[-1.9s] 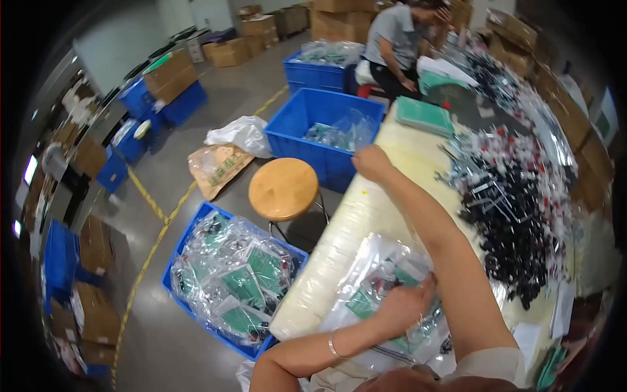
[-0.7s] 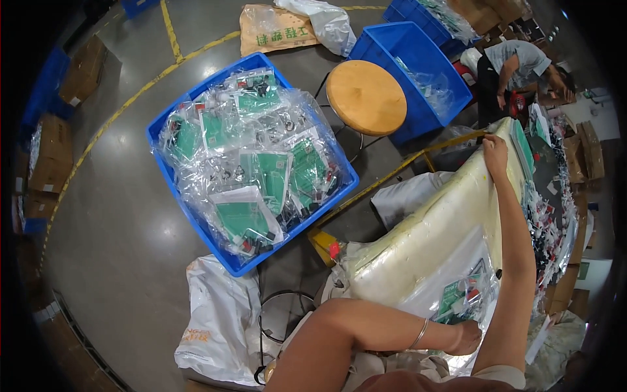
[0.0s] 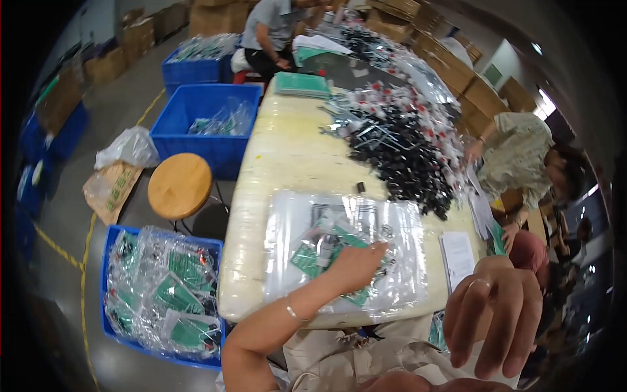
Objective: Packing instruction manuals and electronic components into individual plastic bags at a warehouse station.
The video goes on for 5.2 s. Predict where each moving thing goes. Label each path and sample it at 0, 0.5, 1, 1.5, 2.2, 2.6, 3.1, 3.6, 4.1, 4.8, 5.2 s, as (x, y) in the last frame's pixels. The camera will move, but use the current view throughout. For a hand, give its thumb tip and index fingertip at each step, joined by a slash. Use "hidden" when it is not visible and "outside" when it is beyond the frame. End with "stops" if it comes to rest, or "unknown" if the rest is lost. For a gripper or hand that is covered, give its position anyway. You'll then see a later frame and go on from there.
clear plastic bag with manual and parts: (331, 255) (332, 257) (389, 262) (369, 255) (360, 258) (365, 258) (364, 258) (355, 257) (352, 258) (340, 259) (362, 263)
left hand: (368, 264)/(383, 244) (360, 259)/(376, 241) (389, 242)/(411, 213) (394, 271)/(409, 253) (387, 272)/(406, 256) (389, 269)/(409, 254) (389, 268)/(409, 254) (388, 273)/(405, 257) (391, 271)/(409, 254) (398, 265)/(414, 244) (430, 269)/(450, 241)
right hand: (516, 353)/(512, 370) (510, 342)/(495, 351) (465, 333)/(451, 327) (439, 304)/(430, 296) (429, 170)/(429, 170) (427, 176)/(426, 176) (431, 196)/(431, 192) (441, 167)/(440, 165) (438, 164)/(437, 163) (460, 206)/(448, 202) (411, 264)/(395, 255)

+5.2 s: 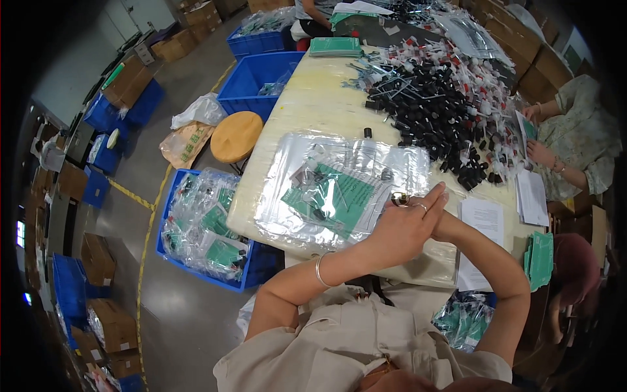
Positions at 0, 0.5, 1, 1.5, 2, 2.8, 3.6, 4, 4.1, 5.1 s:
clear plastic bag with manual and parts: (333, 194) (329, 198) (456, 263) (520, 350) (452, 340) hidden hidden hidden hidden hidden
left hand: (418, 225)/(441, 195) (399, 221)/(429, 183) (442, 131)/(472, 82) (527, 288)/(540, 273) (427, 226)/(439, 223) (407, 220)/(394, 199) (399, 213)/(393, 202) (393, 220)/(382, 192) (387, 220)/(380, 192) (370, 222)/(373, 208)
right hand: (402, 215)/(391, 204) (401, 232)/(394, 210) (513, 239)/(519, 235) (537, 334)/(539, 329) (455, 364)/(461, 355) (416, 297)/(414, 281) (406, 212)/(399, 212) (381, 201)/(380, 206) (377, 204)/(378, 209) (369, 214)/(366, 210)

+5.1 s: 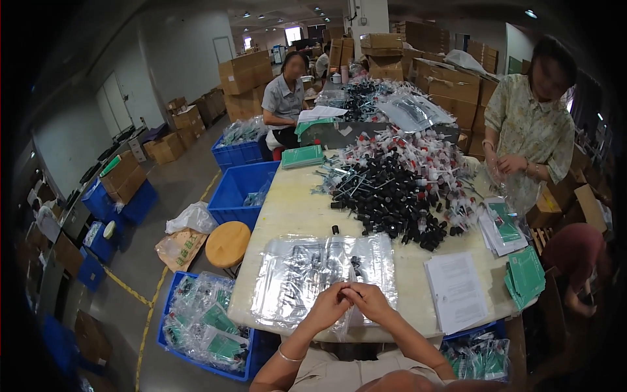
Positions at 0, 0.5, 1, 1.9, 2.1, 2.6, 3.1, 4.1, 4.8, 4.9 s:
clear plastic bag: (323, 282) (325, 285) (324, 285) (318, 287) (320, 285) (328, 282) (325, 286) (304, 284) (300, 286) (295, 293)
white instruction sheet: (458, 291) (458, 291) (458, 291) (458, 291) (458, 291) (458, 291) (457, 290) (369, 281) stops
left hand: (348, 299)/(349, 287) (348, 300)/(349, 291) (348, 294)/(343, 293) (287, 279)/(299, 253) (311, 288)/(328, 263) (304, 280)/(330, 263) (340, 293)/(369, 280) (354, 282)/(355, 282) stops
right hand: (345, 292)/(343, 290) (347, 292)/(345, 297) (348, 292)/(348, 298) (355, 301)/(361, 308) (340, 302)/(346, 295) (382, 315)/(382, 302) (439, 325)/(451, 315) (499, 270)/(504, 264) (522, 284)/(523, 279) (526, 279)/(526, 275)

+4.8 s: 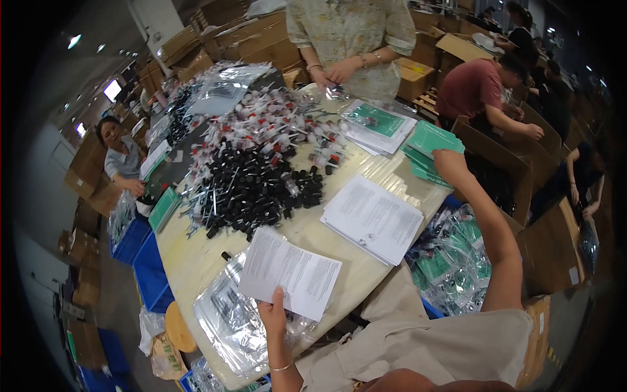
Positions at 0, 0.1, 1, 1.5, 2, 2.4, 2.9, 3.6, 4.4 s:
clear plastic bag: (250, 318) (251, 327) (260, 325) (255, 334) (208, 380) outside (216, 373) (222, 345) (223, 345)
white instruction sheet: (290, 273) (287, 274) (276, 282) (265, 288) (275, 353) (263, 382) (241, 360) (221, 341) (222, 342)
green instruction manual: (436, 145) (434, 141) (271, 295) (271, 296) (276, 354) (258, 384) (234, 360) (216, 346) (218, 348)
left hand: (276, 289)/(277, 285) (273, 289)/(276, 286) (262, 303)/(272, 298) (257, 313)/(265, 307) (217, 385)/(196, 365) outside/(212, 382) (245, 371)/(230, 346) (261, 324)/(248, 304) (260, 322)/(248, 306)
right hand: (439, 161)/(436, 155) (439, 154)/(437, 150) (323, 299)/(305, 305) (304, 300)/(297, 288) (289, 327)/(291, 330) (261, 361)/(280, 362) (251, 350)/(265, 355) (284, 283)/(278, 281) (326, 181)/(321, 171)

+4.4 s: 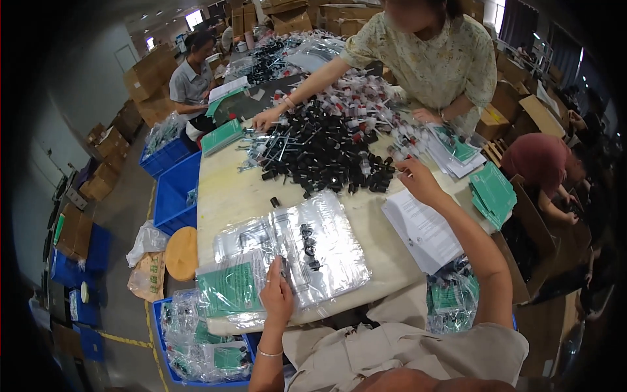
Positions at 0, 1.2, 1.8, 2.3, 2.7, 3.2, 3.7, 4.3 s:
handful of black plastic caps: hidden (391, 186) (321, 189) (296, 181) (298, 180) (309, 164) (372, 141) (376, 137)
right hand: (399, 177)/(398, 167) (385, 181)/(384, 177) (322, 190)/(325, 189) (302, 181)/(302, 179) (305, 181)/(306, 180) (303, 152)/(303, 160) (371, 146)/(373, 143) (373, 141)/(375, 136)

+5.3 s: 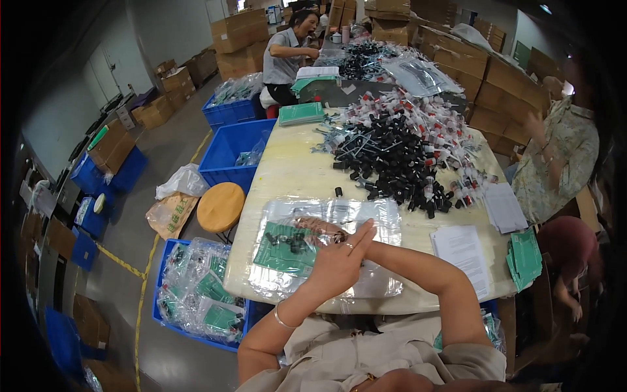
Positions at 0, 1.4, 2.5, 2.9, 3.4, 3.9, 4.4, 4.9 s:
clear plastic bag: (294, 250) (285, 251) (282, 252) (301, 258) (296, 256) (293, 258) (292, 258) (289, 265)
white instruction sheet: (290, 247) (285, 246) (280, 247) (299, 255) (297, 254) (294, 254) (293, 254) (288, 261)
green instruction manual: (286, 249) (280, 249) (275, 249) (294, 257) (292, 256) (290, 256) (288, 256) (285, 265)
handful of black plastic caps: (292, 241) (270, 247) (266, 249) (290, 257) (281, 258) (281, 259) (277, 260) (276, 269)
small metal wrench and bolt: hidden (365, 203) (367, 253) (309, 233) hidden hidden hidden hidden
small clear bottle with red cap: hidden hidden hidden (465, 189) (465, 189) (444, 181) (424, 185) (320, 256)
left hand: (354, 258)/(372, 232) (341, 259)/(350, 239) (342, 254)/(350, 220) (347, 256)/(362, 229) (343, 265)/(356, 243) (344, 267)/(356, 245) (343, 262)/(350, 236) (355, 267)/(369, 232)
right hand: (312, 239)/(304, 230) (369, 191)/(370, 189) (355, 244)/(352, 247) (326, 241)/(319, 235) (453, 190)/(461, 187) (436, 189)/(446, 180) (424, 199)/(423, 196) (339, 264)/(324, 252)

